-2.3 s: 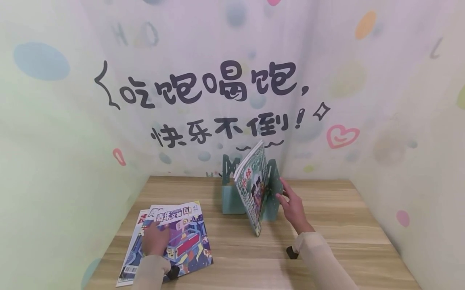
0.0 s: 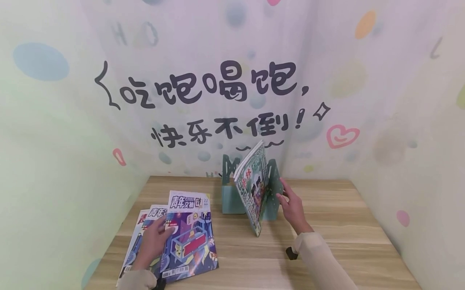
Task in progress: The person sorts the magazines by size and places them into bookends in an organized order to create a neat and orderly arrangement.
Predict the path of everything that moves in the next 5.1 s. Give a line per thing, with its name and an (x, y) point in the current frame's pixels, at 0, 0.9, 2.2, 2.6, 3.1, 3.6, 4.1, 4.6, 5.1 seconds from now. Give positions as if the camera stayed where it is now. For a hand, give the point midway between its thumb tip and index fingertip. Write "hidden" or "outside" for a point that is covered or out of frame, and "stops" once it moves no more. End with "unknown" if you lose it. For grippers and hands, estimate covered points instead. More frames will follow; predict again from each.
purple illustrated magazine: (189, 237) (201, 230) (229, 205) (233, 200) (235, 199) (234, 200) (233, 200) (235, 197) (236, 193)
left hand: (170, 222) (194, 215) (221, 202) (225, 195) (230, 193) (230, 196) (230, 197) (233, 196) (237, 192)

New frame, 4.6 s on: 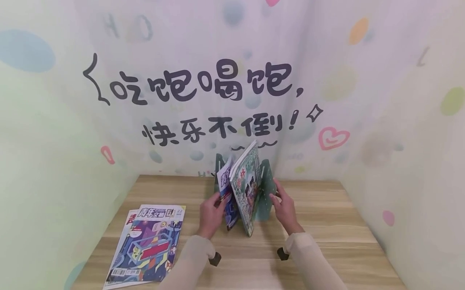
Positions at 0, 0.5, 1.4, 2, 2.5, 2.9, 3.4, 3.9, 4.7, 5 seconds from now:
purple illustrated magazine: (229, 197) (230, 193) (227, 189) stops
left hand: (226, 196) (231, 192) (225, 194) (224, 198) (232, 200) (237, 201) (242, 201) (245, 202) (252, 201) (255, 201)

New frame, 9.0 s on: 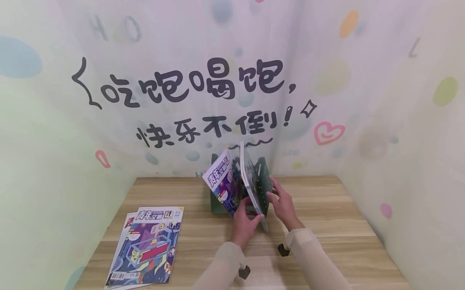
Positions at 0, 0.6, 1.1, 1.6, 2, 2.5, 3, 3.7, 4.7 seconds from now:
left hand: (257, 204) (255, 206) (255, 206) (253, 207) (252, 208) (245, 214) (240, 216) (220, 214) (192, 215)

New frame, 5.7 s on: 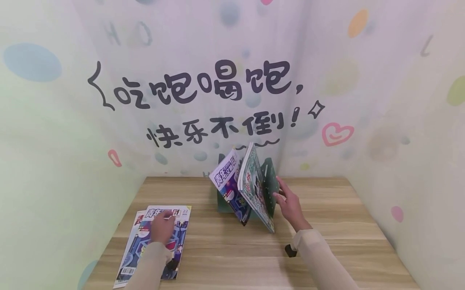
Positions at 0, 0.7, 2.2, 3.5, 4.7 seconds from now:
purple illustrated magazine: (155, 244) (155, 244) (167, 243) (174, 243) (182, 238)
left hand: (172, 214) (155, 223) (144, 227) (156, 222) (176, 212)

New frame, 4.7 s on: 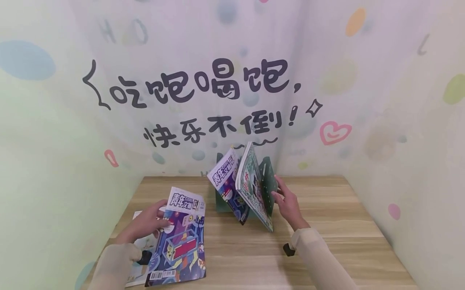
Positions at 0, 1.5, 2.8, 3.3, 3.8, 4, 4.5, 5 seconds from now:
purple illustrated magazine: (179, 238) (184, 236) (210, 214) (215, 209) (221, 204) (221, 202) (222, 196) (223, 193)
left hand: (174, 212) (178, 211) (201, 194) (208, 190) (211, 188) stops

